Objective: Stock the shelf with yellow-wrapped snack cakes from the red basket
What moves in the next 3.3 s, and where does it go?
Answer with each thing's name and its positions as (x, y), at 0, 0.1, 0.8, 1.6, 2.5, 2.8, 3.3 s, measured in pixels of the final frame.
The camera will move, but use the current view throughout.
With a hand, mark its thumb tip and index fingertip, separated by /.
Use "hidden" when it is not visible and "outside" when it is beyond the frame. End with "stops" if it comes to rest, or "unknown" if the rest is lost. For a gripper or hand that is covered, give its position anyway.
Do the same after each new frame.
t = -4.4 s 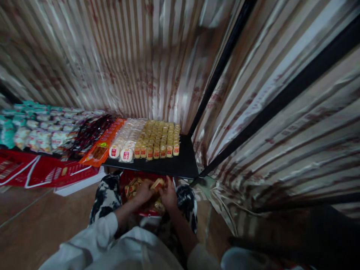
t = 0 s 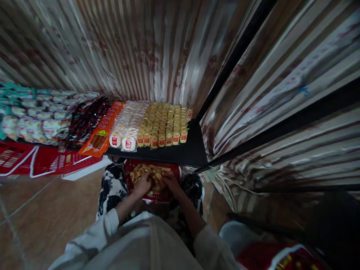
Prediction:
yellow-wrapped snack cake: hidden (162, 176) (178, 162) (196, 120) (193, 118) (193, 118) (193, 114)
left hand: (152, 180)/(155, 174) (156, 175)/(157, 169) (177, 168)/(172, 166) (197, 119)/(201, 114) (194, 117)/(195, 119) (193, 119)/(194, 121) (197, 119)/(201, 119)

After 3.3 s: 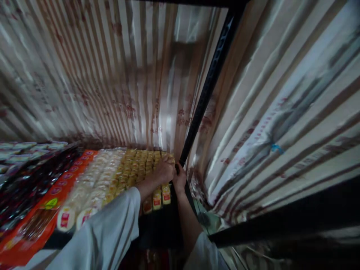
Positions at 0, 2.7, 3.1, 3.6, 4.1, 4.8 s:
yellow-wrapped snack cake: hidden outside outside (170, 217) (177, 171) (173, 169)
left hand: (175, 171)/(179, 171) outside outside (164, 232)/(164, 223) (173, 182)/(179, 176) (175, 174)/(175, 172)
right hand: (175, 168)/(177, 163) outside outside/(152, 250) (168, 231)/(172, 215) (178, 176)/(179, 170) (174, 173)/(173, 166)

